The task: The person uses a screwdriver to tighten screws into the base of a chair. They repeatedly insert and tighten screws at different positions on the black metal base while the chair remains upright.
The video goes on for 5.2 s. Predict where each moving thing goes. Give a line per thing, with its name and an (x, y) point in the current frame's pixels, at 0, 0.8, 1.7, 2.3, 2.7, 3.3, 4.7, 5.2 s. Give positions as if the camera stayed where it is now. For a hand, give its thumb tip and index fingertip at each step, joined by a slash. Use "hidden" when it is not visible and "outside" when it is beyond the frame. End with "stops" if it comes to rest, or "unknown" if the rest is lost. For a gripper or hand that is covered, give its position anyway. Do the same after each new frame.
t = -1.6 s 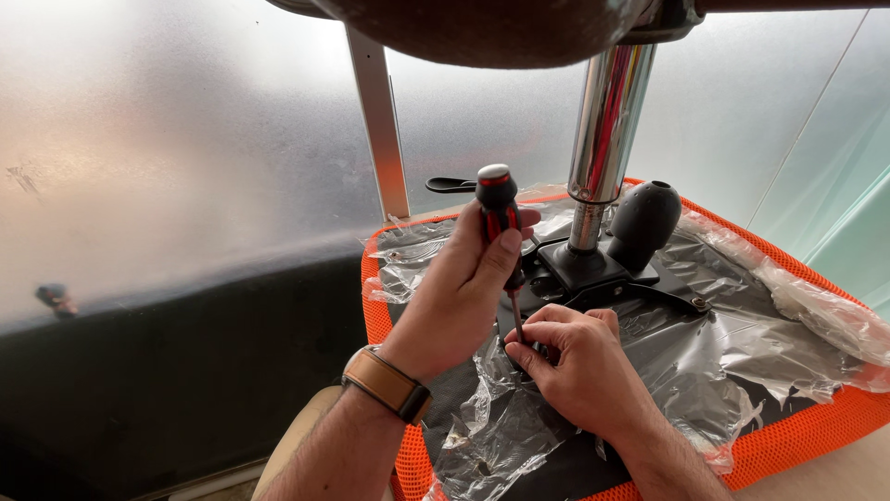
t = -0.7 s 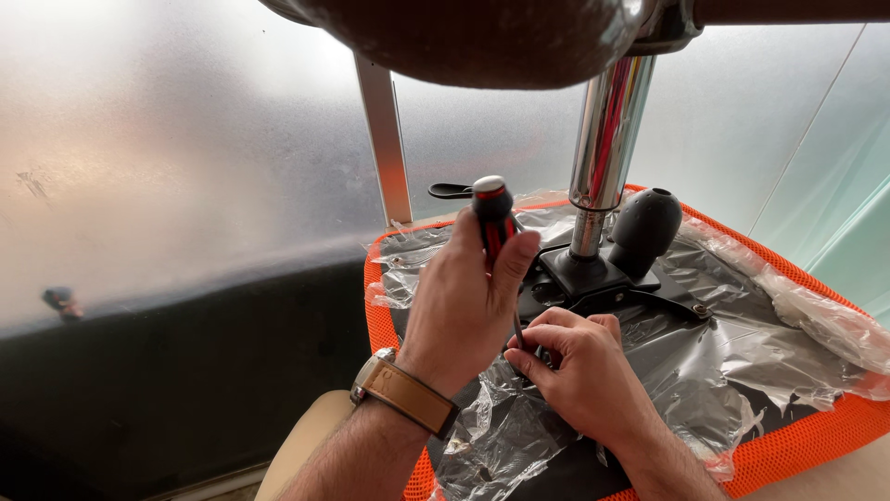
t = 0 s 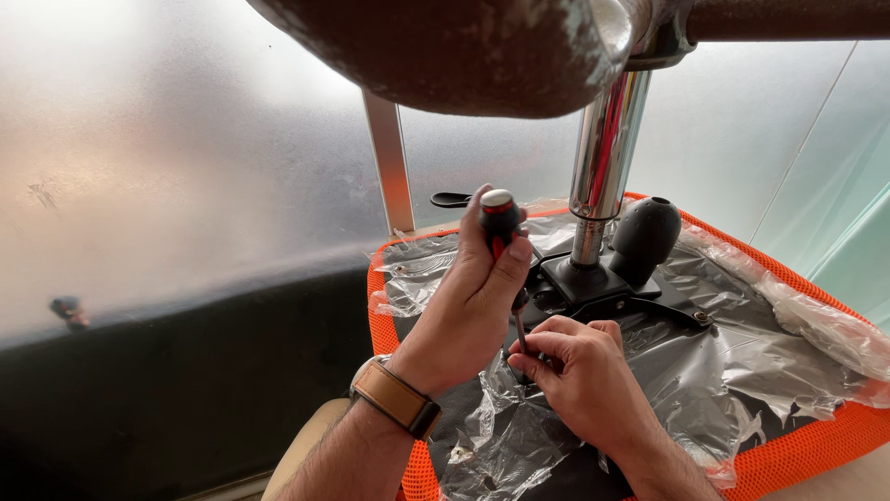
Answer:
red and black screwdriver: (508, 264) (500, 265) (528, 266) (513, 257) (501, 261) (502, 257) (516, 253) (516, 252)
left hand: (526, 238)/(508, 191) (543, 264)/(494, 242) (567, 258)/(542, 189) (546, 254)/(527, 227) (518, 241)/(502, 238) (523, 254)/(503, 230) (550, 267)/(518, 233) (547, 258)/(534, 226)

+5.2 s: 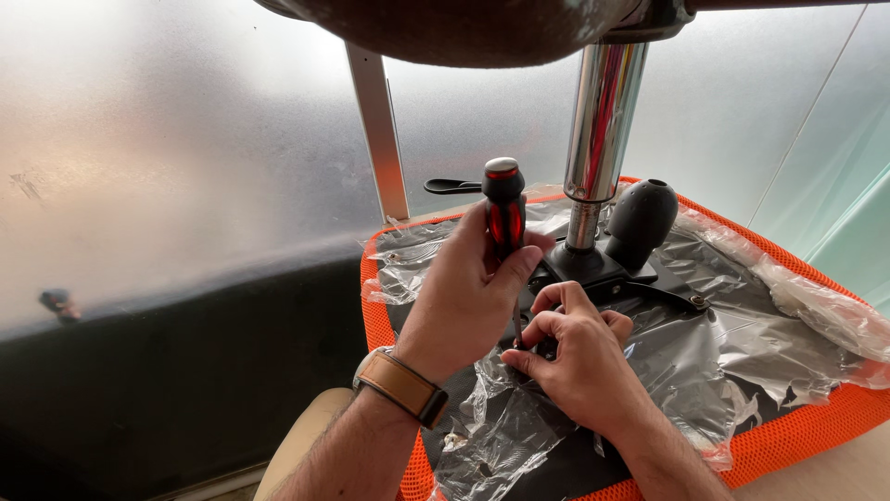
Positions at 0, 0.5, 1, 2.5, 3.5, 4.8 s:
red and black screwdriver: (509, 238) (504, 236) (505, 249) (421, 256) (440, 260) (442, 261)
metal screw: (519, 347) (522, 347) (516, 349) hidden hidden (580, 417)
left hand: (541, 243)/(528, 211) (521, 247)/(509, 213) (530, 238)/(510, 214) (461, 233)/(445, 234) (461, 240)/(447, 217) (465, 249)/(450, 218)
right hand: (501, 363)/(527, 347) (498, 363)/(526, 345) (503, 366)/(530, 343) (507, 345)/(513, 329) (568, 358)/(565, 324) (623, 363)/(675, 292)

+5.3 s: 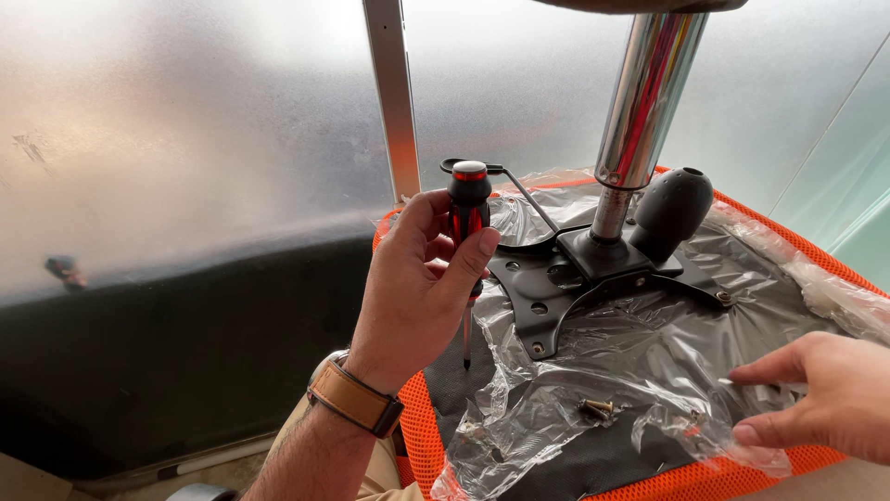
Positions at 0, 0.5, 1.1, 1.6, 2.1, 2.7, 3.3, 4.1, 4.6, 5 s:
red and black screwdriver: (469, 248) (448, 236) (443, 251) (452, 258) (458, 270) (487, 299) (488, 300) (503, 312) (500, 312) (479, 303)
left hand: (496, 237)/(478, 207) (460, 215)/(452, 191) (460, 229)/(445, 192) (473, 240)/(458, 201) (474, 246)/(468, 214) (505, 289)/(497, 241) (507, 290)/(499, 241) (533, 313)/(516, 257) (541, 292)/(529, 198) (538, 279)/(514, 192)
right hand: (742, 440)/(740, 382) (531, 453)/(524, 393) (505, 455)/(492, 436) outside/(495, 443) (504, 470)/(503, 442) (470, 446)/(475, 431) (470, 437)/(481, 428) (468, 433)/(472, 424) (465, 440)/(478, 426) (454, 427)/(470, 421)

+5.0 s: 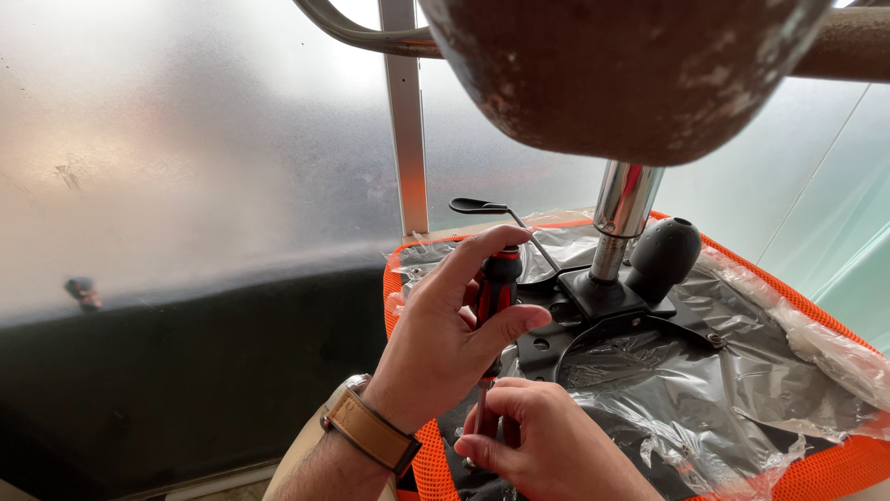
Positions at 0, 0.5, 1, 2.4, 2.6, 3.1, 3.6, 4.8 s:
left hand: (545, 311)/(525, 232) (523, 281)/(486, 244) (494, 249)/(520, 221) (529, 282)/(543, 234) (562, 291)/(543, 228) (542, 274)/(544, 241) (527, 265)/(549, 233) (551, 291)/(541, 237)
right hand: (463, 447)/(478, 442) (462, 450)/(473, 443) (463, 450)/(475, 446) (470, 414)/(467, 413) (465, 388)/(470, 357) (490, 356)/(506, 321) (483, 358)/(509, 307) (467, 378)/(502, 305)

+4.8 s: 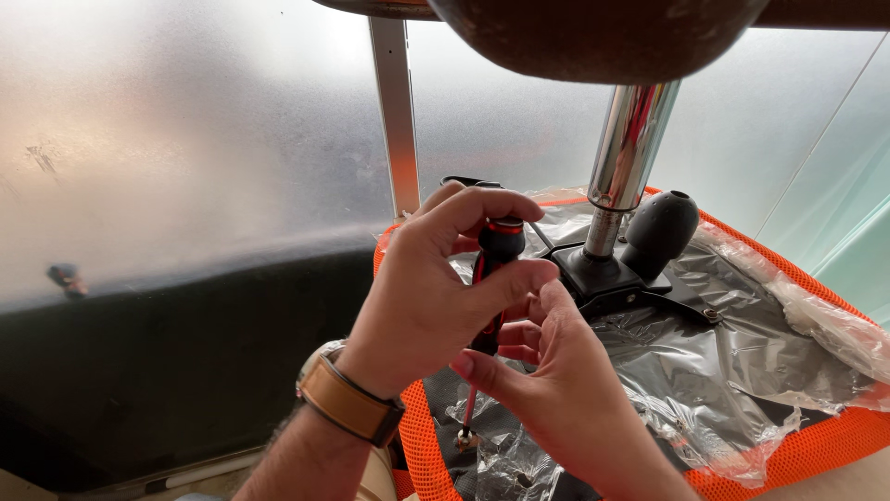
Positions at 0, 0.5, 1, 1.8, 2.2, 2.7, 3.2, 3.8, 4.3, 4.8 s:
left hand: (546, 270)/(536, 213) (551, 274)/(533, 209) (549, 275)/(522, 213) (526, 256)/(538, 208) (510, 233)/(512, 204) (510, 239)/(517, 202) (516, 246)/(523, 192) (534, 244)/(520, 183) (551, 268)/(540, 201) (551, 270)/(535, 200)
right hand: (460, 360)/(496, 286) (463, 351)/(485, 298) (474, 340)/(488, 310) (482, 341)/(476, 330) (495, 327)/(482, 303) (479, 329)/(486, 277) (475, 324)/(486, 262) (454, 344)/(489, 278) (450, 341)/(485, 289) (474, 331)/(492, 310)

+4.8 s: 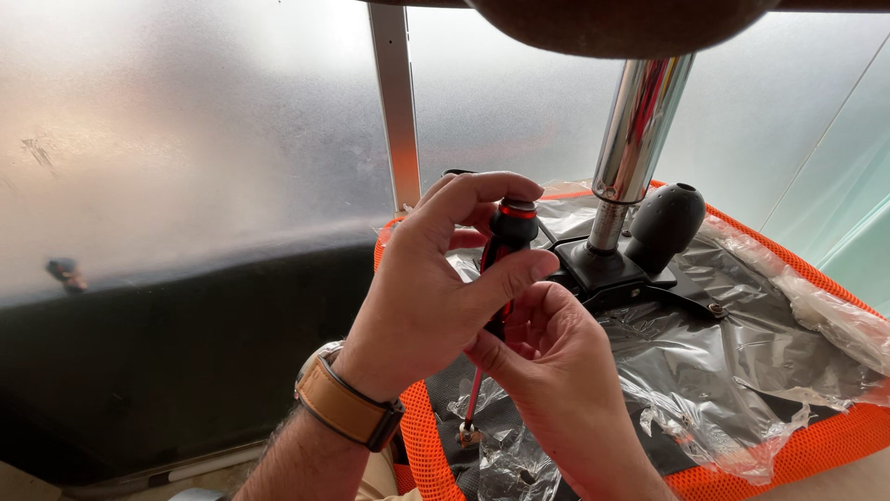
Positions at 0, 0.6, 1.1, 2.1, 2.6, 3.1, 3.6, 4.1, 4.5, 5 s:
left hand: (549, 263)/(532, 192) (544, 260)/(534, 186) (523, 246)/(531, 183) (513, 235)/(521, 188) (501, 225)/(508, 191) (507, 228)/(531, 168) (509, 225)/(526, 164) (521, 238)/(531, 175) (498, 222)/(514, 159) (490, 226)/(524, 173)
right hand: (472, 325)/(490, 305) (482, 327)/(490, 309) (474, 327)/(486, 318) (471, 336)/(486, 330) (478, 333)/(506, 282) (472, 336)/(494, 269) (476, 334)/(506, 269) (471, 338)/(501, 274) (472, 335)/(488, 273) (479, 327)/(500, 272)

